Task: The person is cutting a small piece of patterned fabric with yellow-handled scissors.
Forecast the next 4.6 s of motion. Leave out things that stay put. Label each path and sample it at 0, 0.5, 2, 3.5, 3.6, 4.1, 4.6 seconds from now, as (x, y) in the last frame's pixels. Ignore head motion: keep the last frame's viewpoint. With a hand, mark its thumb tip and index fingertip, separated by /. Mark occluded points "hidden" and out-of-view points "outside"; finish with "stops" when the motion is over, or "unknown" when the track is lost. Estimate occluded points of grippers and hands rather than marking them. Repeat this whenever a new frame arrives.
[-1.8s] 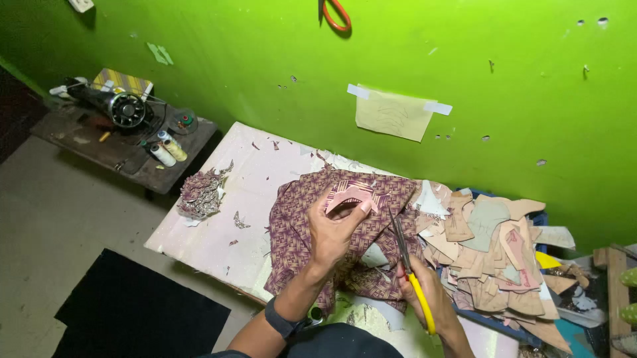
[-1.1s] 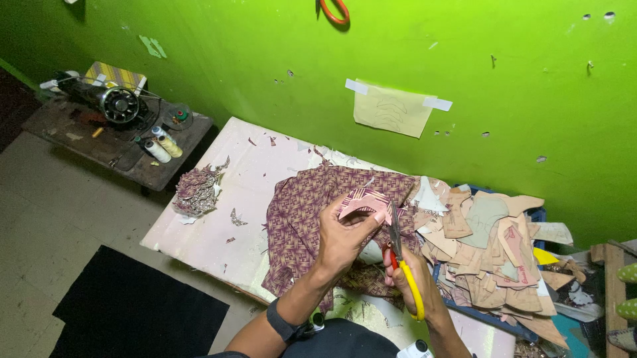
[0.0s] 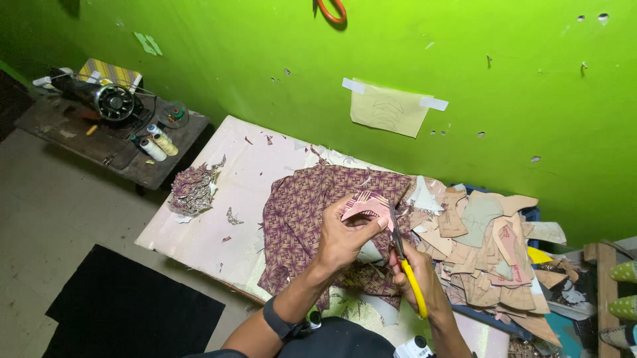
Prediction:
yellow and red handled scissors: (401, 256) (401, 255) (445, 234) (395, 263) stops
pink curved paper template: (369, 207) (373, 210) (392, 226) (373, 217) (373, 217) (375, 218) (381, 222)
small patterned fabric piece: (369, 199) (373, 202) (392, 218) (372, 207) (372, 207) (374, 209) (380, 211)
left hand: (383, 221)/(380, 207) (386, 225)/(382, 210) (383, 228)/(384, 223) (374, 222)/(369, 211) (373, 221)/(368, 211) (378, 225)/(372, 214) (383, 229)/(376, 216)
right hand: (400, 278)/(396, 264) (398, 274)/(391, 265) (405, 237)/(421, 233) (403, 284)/(383, 275) (403, 283)/(388, 279) (396, 285)/(389, 274) (398, 281)/(383, 268)

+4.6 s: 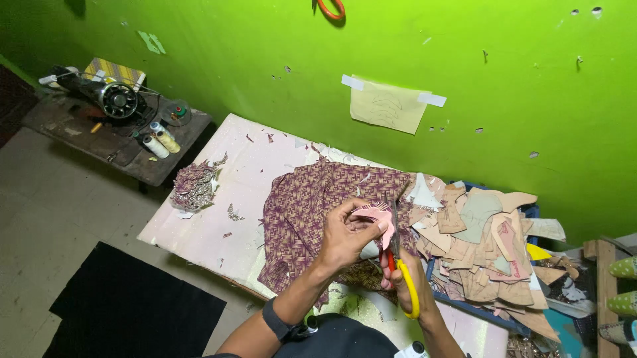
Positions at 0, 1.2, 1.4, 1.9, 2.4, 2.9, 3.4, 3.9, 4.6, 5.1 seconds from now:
yellow and red handled scissors: (398, 257) (417, 247) (399, 258) (394, 256) (397, 258) (397, 259) (397, 258) (399, 263) stops
pink curved paper template: (381, 218) (373, 218) (375, 216) (379, 217) (380, 219) (381, 219) (383, 220) (377, 219) (374, 226) (375, 231)
small patterned fabric piece: (380, 207) (373, 207) (375, 206) (380, 209) (381, 209) (381, 209) (383, 210) (376, 208) (369, 217) (369, 221)
left hand: (383, 225)/(376, 212) (371, 221)/(371, 211) (373, 219)/(371, 209) (377, 222)/(376, 211) (377, 223)/(378, 214) (377, 223)/(377, 214) (380, 225)/(379, 215) (375, 226)/(372, 221) (372, 234)/(366, 221) (377, 229)/(371, 227)
right hand: (397, 276)/(383, 265) (396, 256)/(398, 255) (397, 276)/(385, 268) (390, 271)/(380, 266) (401, 280)/(386, 271) (396, 283)/(385, 269) (405, 284)/(384, 269) (398, 287)/(393, 271) (400, 294)/(405, 280) (394, 292)/(403, 276)

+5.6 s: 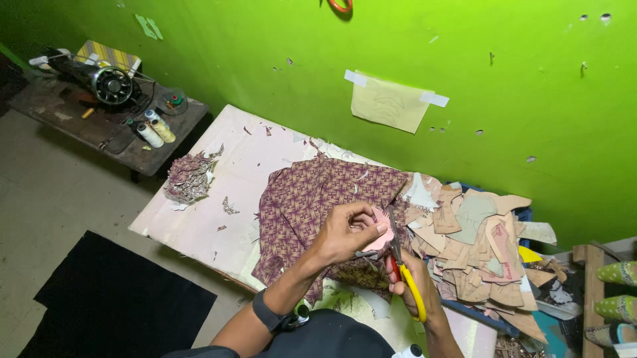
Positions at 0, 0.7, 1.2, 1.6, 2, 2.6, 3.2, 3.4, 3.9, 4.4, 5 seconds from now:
yellow and red handled scissors: (399, 263) (397, 264) (404, 261) (433, 247) (432, 249) (399, 267) (400, 268) (400, 268) (400, 265) (422, 263) (425, 266)
pink curved paper template: (382, 230) (386, 234) (386, 237) (384, 254) (385, 248) (381, 232) (379, 235) (379, 236) (388, 238) (390, 246) (363, 263)
left hand: (383, 227)/(379, 225) (387, 233)/(383, 230) (387, 235)/(383, 233) (386, 255)/(382, 249) (386, 244)/(387, 237) (379, 229)/(378, 217) (378, 230)/(376, 221) (379, 232)/(378, 222) (387, 236)/(386, 228) (390, 245)/(388, 234) (366, 285)/(375, 243)
right hand: (395, 288)/(391, 274) (405, 293)/(382, 271) (403, 286)/(389, 267) (396, 251)/(410, 249) (397, 248)/(411, 248) (394, 278)/(389, 276) (397, 287)/(397, 282) (394, 287)/(395, 278) (400, 284)/(384, 269) (401, 274)/(404, 264) (385, 266)/(399, 263)

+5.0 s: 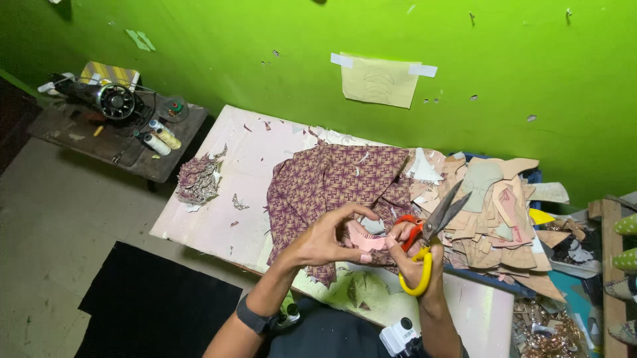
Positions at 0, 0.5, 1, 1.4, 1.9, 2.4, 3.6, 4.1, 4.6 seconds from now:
yellow and red handled scissors: (427, 239) (386, 236) (340, 256) (316, 254) (309, 243) (318, 228) (314, 216) (307, 209) (313, 204)
pink curved paper template: (365, 240) (342, 216) (304, 197) (296, 204) (288, 193) (294, 178) (295, 181) (297, 183) (299, 175)
small patterned fabric piece: (356, 237) (347, 215) (309, 197) (302, 201) (292, 191) (299, 174) (302, 159) hidden hidden
left hand: (368, 260)/(375, 219) (334, 217)/(339, 203) (296, 195)/(303, 181) (287, 200)/(295, 188) (283, 190)/(290, 178) (287, 173)/(292, 164) (289, 176)/(292, 169) (289, 177)/(293, 171) (292, 175)/(297, 166)
right hand: (388, 241)/(401, 237) (352, 237)/(364, 234) (321, 263)/(338, 266) (298, 270)/(328, 271) (288, 257)/(320, 255) (296, 247)/(332, 247) (286, 238)/(323, 228) (279, 227)/(314, 212) (288, 218)/(318, 195)

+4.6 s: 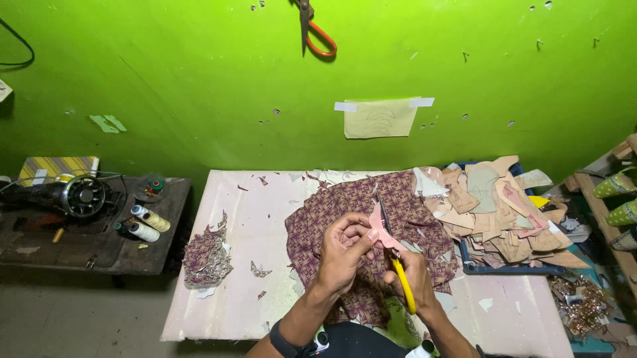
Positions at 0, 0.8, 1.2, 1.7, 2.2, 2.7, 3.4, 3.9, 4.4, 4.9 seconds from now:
yellow and red handled scissors: (394, 255) (396, 261) (399, 252) (404, 285) (401, 300) (395, 299) stops
pink curved paper template: (381, 231) (385, 236) (381, 233) (335, 254) (356, 289) (341, 318) outside outside (214, 326) hidden
small patterned fabric piece: hidden hidden hidden hidden hidden (337, 308) outside outside (197, 352) (198, 302)
left hand: (375, 233)/(373, 222) (378, 238)/(377, 227) (374, 233)/(370, 222) (331, 258)/(325, 242) (354, 294)/(349, 290) (343, 324)/(336, 314) outside outside outside (186, 304)/(188, 302)
right hand: (387, 277)/(379, 242) (387, 290)/(388, 265) (384, 275)/(395, 260) (405, 295)/(418, 289) (416, 311)/(414, 300) (375, 311)/(372, 301) (300, 352)/(300, 349) outside (204, 338)/(206, 341) (206, 290)/(208, 293)

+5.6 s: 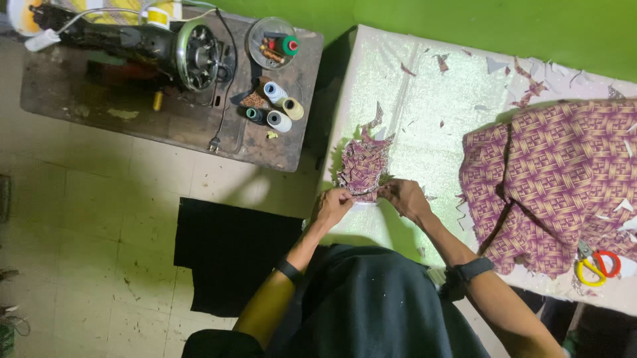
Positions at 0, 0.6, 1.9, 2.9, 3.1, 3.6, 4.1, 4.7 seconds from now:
yellow and red handled scissors: (592, 261) (592, 261) (592, 261) (608, 255) (605, 252) outside outside (591, 259)
pink curved paper template: hidden hidden (554, 350) (582, 262) (577, 256) (582, 246) (608, 277) (566, 270)
left hand: (354, 200)/(350, 198) (352, 197)/(345, 193) outside/(564, 349) (578, 252)/(574, 249) (572, 249)/(572, 246) (576, 244)/(570, 238) (598, 275)/(591, 269) (531, 250)/(524, 250)
right hand: (379, 191)/(382, 190) (390, 188)/(400, 185) (567, 351)/(564, 342) (613, 274)/(625, 268) (601, 262)/(624, 258) outside outside (578, 276)/(587, 264)

